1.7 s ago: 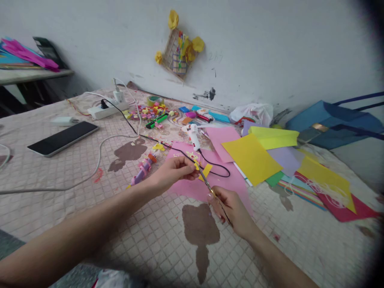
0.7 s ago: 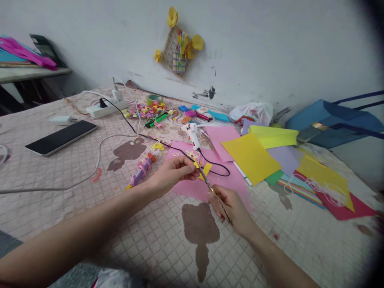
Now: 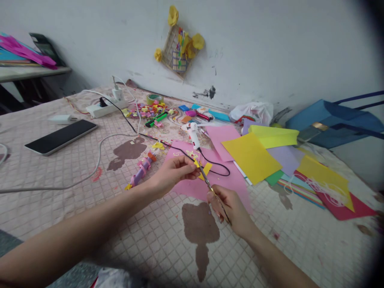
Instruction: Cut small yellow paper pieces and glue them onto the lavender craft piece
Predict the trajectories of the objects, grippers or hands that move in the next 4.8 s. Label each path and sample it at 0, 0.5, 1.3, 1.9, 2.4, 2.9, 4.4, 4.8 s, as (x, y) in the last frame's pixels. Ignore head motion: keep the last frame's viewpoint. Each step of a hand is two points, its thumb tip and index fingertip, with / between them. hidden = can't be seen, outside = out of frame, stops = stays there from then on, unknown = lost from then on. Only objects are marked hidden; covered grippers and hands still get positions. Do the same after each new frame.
gold-handled scissors: (212, 192) (212, 191) (214, 192) (215, 193) (216, 193) (216, 194) (218, 199) (218, 199)
small yellow paper cutout: (197, 165) (196, 164) (194, 168) (194, 172) (194, 172) (194, 172) (192, 181) (192, 180)
left hand: (198, 166)/(194, 169) (197, 165)/(193, 168) (195, 167)/(190, 168) (195, 173)/(191, 172) (195, 173)/(190, 171) (195, 173)/(190, 171) (193, 183)/(189, 180) (193, 183)/(189, 181)
right hand: (205, 192)/(212, 205) (204, 194)/(214, 205) (206, 196)/(219, 208) (213, 197)/(214, 210) (214, 196)/(219, 210) (213, 196)/(219, 210) (217, 204)/(222, 217) (218, 205)/(223, 216)

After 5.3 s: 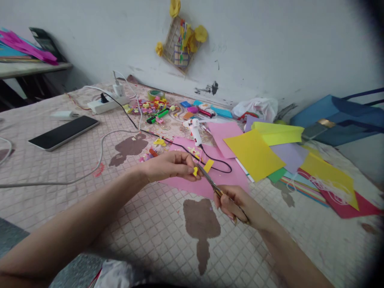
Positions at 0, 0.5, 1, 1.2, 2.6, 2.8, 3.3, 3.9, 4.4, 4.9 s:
gold-handled scissors: (218, 191) (217, 190) (218, 190) (218, 190) (223, 175) (221, 176) (215, 183) (212, 185) (212, 185) (221, 176)
small yellow paper cutout: (196, 171) (197, 169) (197, 170) (197, 169) (209, 178) (207, 180) (201, 164) (198, 160) (197, 160) (194, 154)
left hand: (196, 174)/(192, 171) (198, 171)/(193, 170) (198, 172)/(193, 170) (199, 171)/(194, 170) (211, 181)/(207, 181) (212, 183)/(206, 184) (202, 165)/(198, 167) (199, 162)/(195, 164) (199, 162)/(194, 163) (194, 154)/(189, 156)
right hand: (220, 195)/(219, 208) (218, 193)/(221, 206) (215, 194)/(224, 207) (215, 194)/(225, 207) (211, 182)/(212, 186) (210, 184)/(212, 188) (211, 185)/(210, 198) (205, 188)/(213, 200) (206, 187)/(214, 200) (217, 177)/(216, 187)

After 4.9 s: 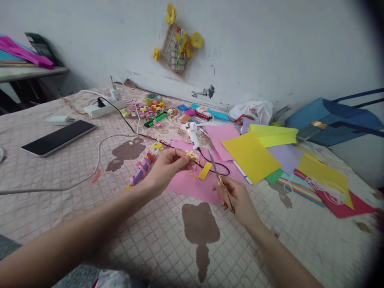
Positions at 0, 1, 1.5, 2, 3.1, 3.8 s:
gold-handled scissors: (219, 179) (230, 172) (235, 175) stops
small yellow paper cutout: (191, 158) (199, 177) (203, 184) stops
left hand: (192, 158)/(187, 160) (199, 177)/(197, 178) (203, 186)/(203, 186) (204, 187)/(202, 182) stops
right hand: (215, 181)/(215, 190) (231, 173)/(227, 172) (209, 188)/(205, 189) (209, 189)/(202, 189) (207, 189)/(205, 190) (208, 188)/(208, 191)

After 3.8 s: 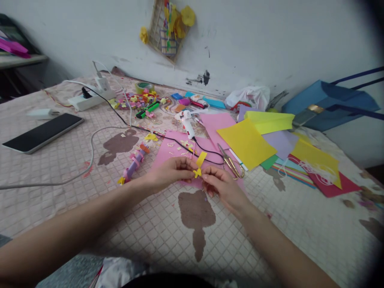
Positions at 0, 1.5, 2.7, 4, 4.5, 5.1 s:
left hand: (199, 176)/(198, 171) (175, 159)/(175, 161) (197, 176)/(194, 176) (196, 174)/(193, 176) (198, 177)/(194, 178) (199, 171)/(194, 178)

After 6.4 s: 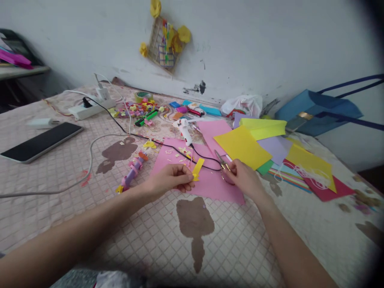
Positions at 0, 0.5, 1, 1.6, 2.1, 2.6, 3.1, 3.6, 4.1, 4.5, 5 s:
gold-handled scissors: (224, 166) (229, 161) (207, 179) (203, 184) (204, 184) (205, 185) (205, 183) (206, 185) (207, 186) stops
small yellow paper cutout: (195, 178) (194, 178) (192, 169) (188, 165) (188, 166) (188, 166) (188, 165) (189, 169) stops
left hand: (195, 177)/(191, 180) (195, 176)/(192, 178) (192, 169)/(188, 170) (191, 166)/(187, 168) (190, 166)/(187, 169) (191, 166)/(186, 169) (190, 165)/(185, 168) (191, 170)/(186, 172) stops
right hand: (225, 170)/(231, 171) (229, 164)/(233, 167) (202, 183)/(207, 193) (199, 189)/(204, 198) (198, 189)/(208, 198) (199, 188)/(210, 198) (201, 186)/(212, 197) (202, 187)/(211, 198) (202, 189)/(214, 199) stops

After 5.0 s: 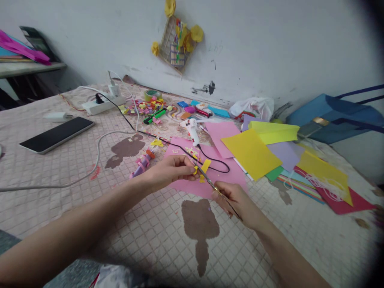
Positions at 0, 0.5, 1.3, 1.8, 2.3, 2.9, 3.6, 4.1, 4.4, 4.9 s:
right hand: (209, 192)/(222, 203) (211, 193)/(221, 204) (211, 192)/(221, 204) (211, 188)/(219, 200) (213, 191)/(222, 202) (216, 194)/(224, 205) stops

